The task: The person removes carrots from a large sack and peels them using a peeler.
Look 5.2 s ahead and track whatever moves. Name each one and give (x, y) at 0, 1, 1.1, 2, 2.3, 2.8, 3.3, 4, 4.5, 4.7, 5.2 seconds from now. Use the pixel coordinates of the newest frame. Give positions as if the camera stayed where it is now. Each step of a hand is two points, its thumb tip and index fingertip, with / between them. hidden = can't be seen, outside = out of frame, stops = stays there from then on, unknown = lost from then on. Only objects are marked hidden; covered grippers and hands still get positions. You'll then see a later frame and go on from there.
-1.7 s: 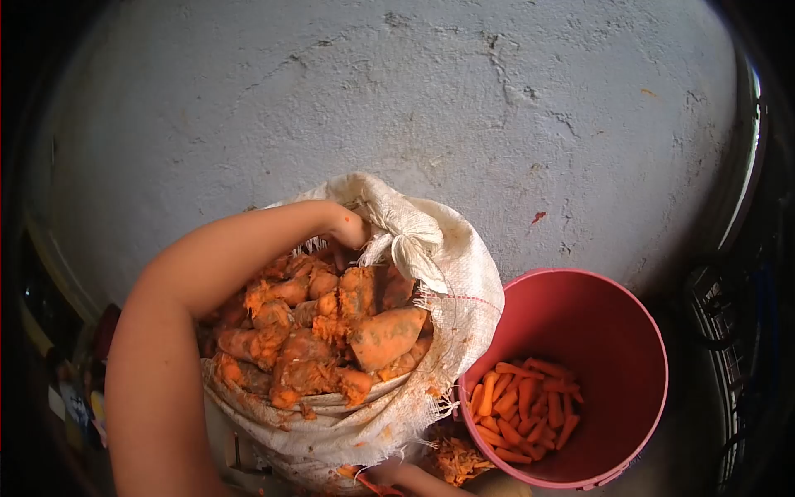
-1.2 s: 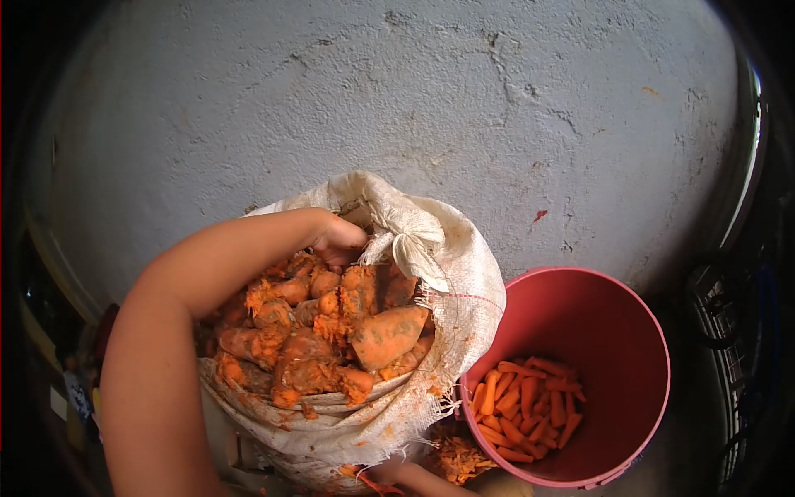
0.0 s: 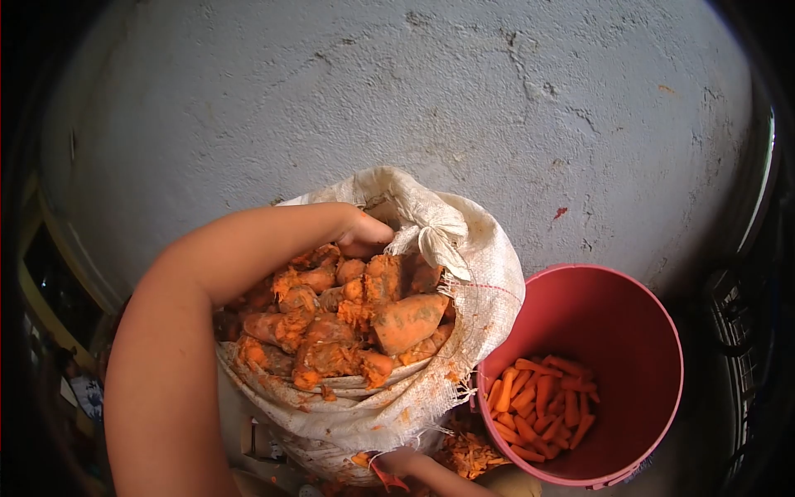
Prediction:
large carrot: hidden (340, 224) (329, 234) (277, 442) outside outside outside stops
orange plastic peeler: (388, 476) (387, 474) (387, 474) (397, 482) (396, 493) outside outside outside outside outside outside
left hand: (403, 259)/(399, 274) (341, 206)/(334, 225) (322, 209)/(320, 231) (263, 476)/(277, 441) outside outside outside outside outside outside outside
right hand: (379, 464)/(379, 462) (379, 463)/(380, 460) (379, 464)/(380, 460) (396, 480)/(396, 465) (401, 486)/(406, 484) outside outside outside outside outside outside

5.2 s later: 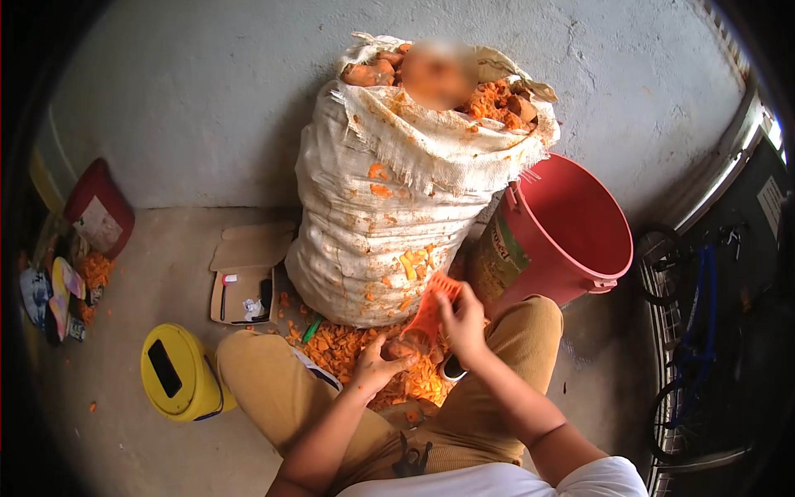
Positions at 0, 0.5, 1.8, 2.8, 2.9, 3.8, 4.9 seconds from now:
large carrot: (410, 340) (416, 332) (405, 339) (415, 329) (408, 338) (424, 330) (405, 336)
orange plastic peeler: (431, 308) (455, 282) (421, 315) (484, 278) (442, 299) (509, 271) (439, 295)
left hand: (415, 358)/(402, 331) (415, 357)/(403, 336) (410, 356)/(390, 333) (411, 360)/(388, 335) (413, 361)/(390, 337) (406, 368)/(402, 346) (376, 332)/(409, 340)
right hand: (438, 291)/(444, 289) (465, 270)/(472, 273) (430, 298)/(441, 299) (499, 267)/(499, 266) (456, 284)/(463, 280) (528, 256)/(530, 261) (451, 279)/(453, 275)

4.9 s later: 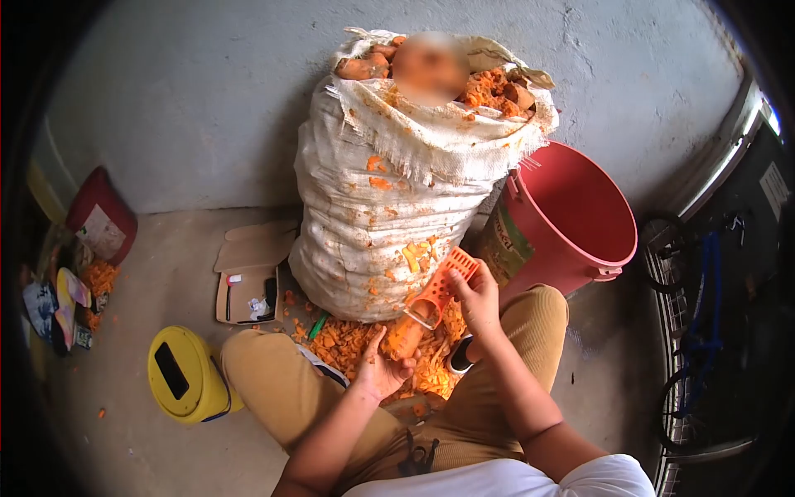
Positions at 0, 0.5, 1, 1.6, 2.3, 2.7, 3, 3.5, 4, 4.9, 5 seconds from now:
large carrot: (409, 329) (417, 319) (421, 318) (437, 327) (432, 330) (428, 337) (428, 336) (425, 339) (427, 319) stops
orange plastic peeler: (441, 286) (505, 244) (493, 244) (464, 295) (471, 278) (446, 304) (446, 300) (442, 310) (496, 266) (449, 302) (477, 283)
left hand: (379, 326)/(413, 333) (381, 330)/(414, 338) (382, 330)/(425, 345) (403, 335)/(437, 347) (415, 349)/(425, 347) (415, 352)/(423, 347) (415, 351)/(420, 348) (405, 346)/(421, 344) (401, 344)/(418, 343) (390, 337)/(425, 343) (392, 339)/(427, 347)
right hand: (453, 269)/(455, 265) (518, 234)/(521, 237) (503, 234)/(506, 230) (475, 261)/(461, 261) (493, 251)/(482, 257) (462, 278)/(461, 282) (463, 274)/(467, 282) (461, 285)/(462, 285) (517, 249)/(510, 254) (471, 278)/(466, 278) (497, 266)/(491, 269)

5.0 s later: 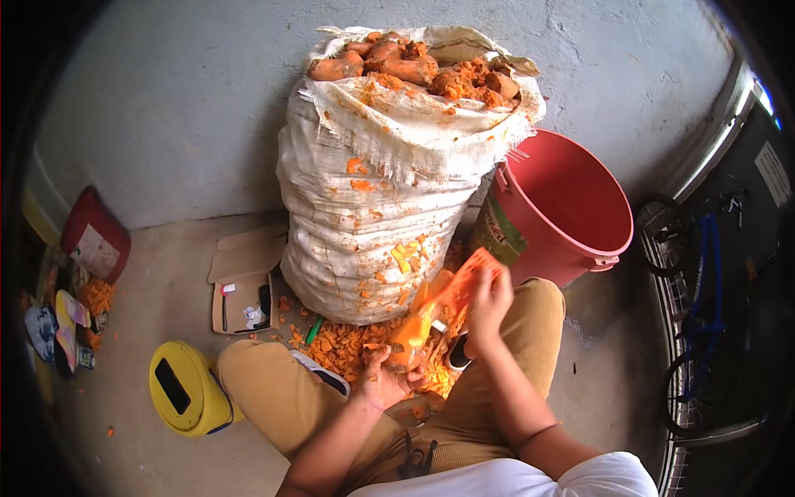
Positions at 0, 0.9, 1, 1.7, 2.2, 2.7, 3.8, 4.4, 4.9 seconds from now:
large carrot: (417, 324) (429, 331) (423, 327) (429, 336) (429, 336) (437, 343) (389, 330) (403, 342) (416, 349)
orange plastic peeler: (467, 285) (499, 266) (497, 268) (477, 283) (472, 274) (530, 249) (432, 350) (431, 297) (460, 270)
left hand: (382, 347)/(420, 351) (386, 355)/(424, 362) (383, 352)/(422, 358) (388, 356)/(426, 361) (386, 356)/(427, 361) (392, 365)/(430, 373) (388, 332)/(392, 322) (419, 354)/(408, 334) (421, 365)/(411, 344)
right hand: (486, 266)/(481, 268) (528, 244)/(518, 247) (532, 249)/(522, 250) (498, 256)/(490, 252) (496, 245)/(487, 247) (559, 234)/(545, 237) (410, 321)/(406, 335) (439, 281)/(440, 274) (464, 260)/(467, 261)

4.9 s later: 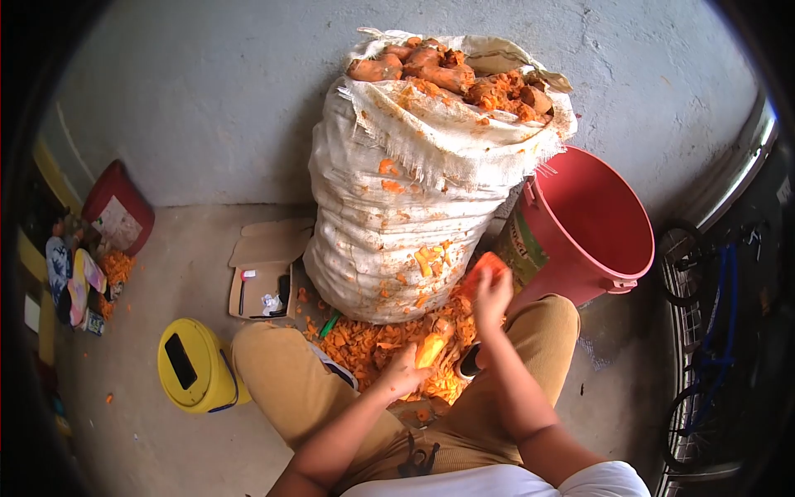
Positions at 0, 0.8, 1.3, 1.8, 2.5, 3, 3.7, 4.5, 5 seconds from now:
large carrot: (429, 352) (435, 347) (423, 354) (442, 371) (429, 362) (418, 350) (425, 353) (422, 362) (424, 353)
orange plastic peeler: (481, 278) (463, 291) (451, 304) (513, 273) (450, 304) (473, 292) (479, 293) (440, 319) (468, 293)
left hand: (432, 368)/(425, 347) (437, 366)/(420, 343) (433, 366)/(426, 357) (442, 390)/(431, 372) (433, 368)/(436, 362) (421, 360)/(434, 352) (428, 375)/(440, 356) (433, 375)/(439, 359) (434, 371)/(432, 360)
right hand: (485, 269)/(488, 270) (475, 273)/(478, 277) (457, 282)/(454, 285) (531, 255)/(527, 261) (457, 284)/(456, 287) (487, 270)/(482, 268) (492, 271)/(486, 270) (448, 297)/(451, 294) (477, 276)/(475, 275)

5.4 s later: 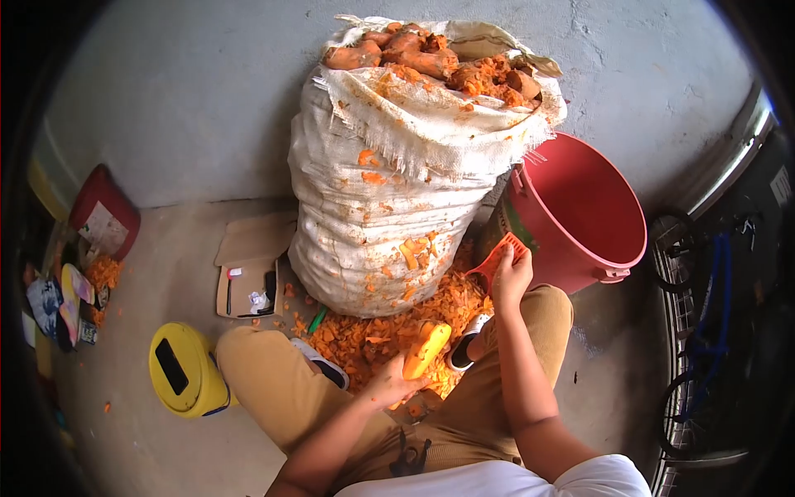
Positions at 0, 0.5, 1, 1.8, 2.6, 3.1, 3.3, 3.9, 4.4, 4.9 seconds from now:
large carrot: (422, 353) (416, 344) (409, 356) (417, 343) (406, 339) (411, 344) (408, 348) (405, 340) (418, 350) (418, 347)
orange plastic peeler: (496, 261) (468, 281) (423, 313) (479, 270) (485, 265) (505, 256) (435, 299) (462, 279) (495, 262) (443, 292)
left hand: (429, 377)/(422, 361) (424, 362)/(415, 350) (426, 366)/(419, 351) (419, 362)/(403, 346) (411, 362)/(397, 343) (415, 368)/(403, 357) (416, 363)/(409, 356) (416, 359)/(413, 354) (425, 373)/(417, 368) (424, 366)/(419, 361)
right hand: (510, 245)/(508, 254) (477, 261)/(473, 262) (428, 293)/(435, 293) (489, 254)/(489, 254) (493, 254)/(492, 255) (512, 243)/(510, 245) (435, 285)/(439, 276) (469, 266)/(469, 263) (505, 249)/(505, 252) (447, 279)/(451, 274)

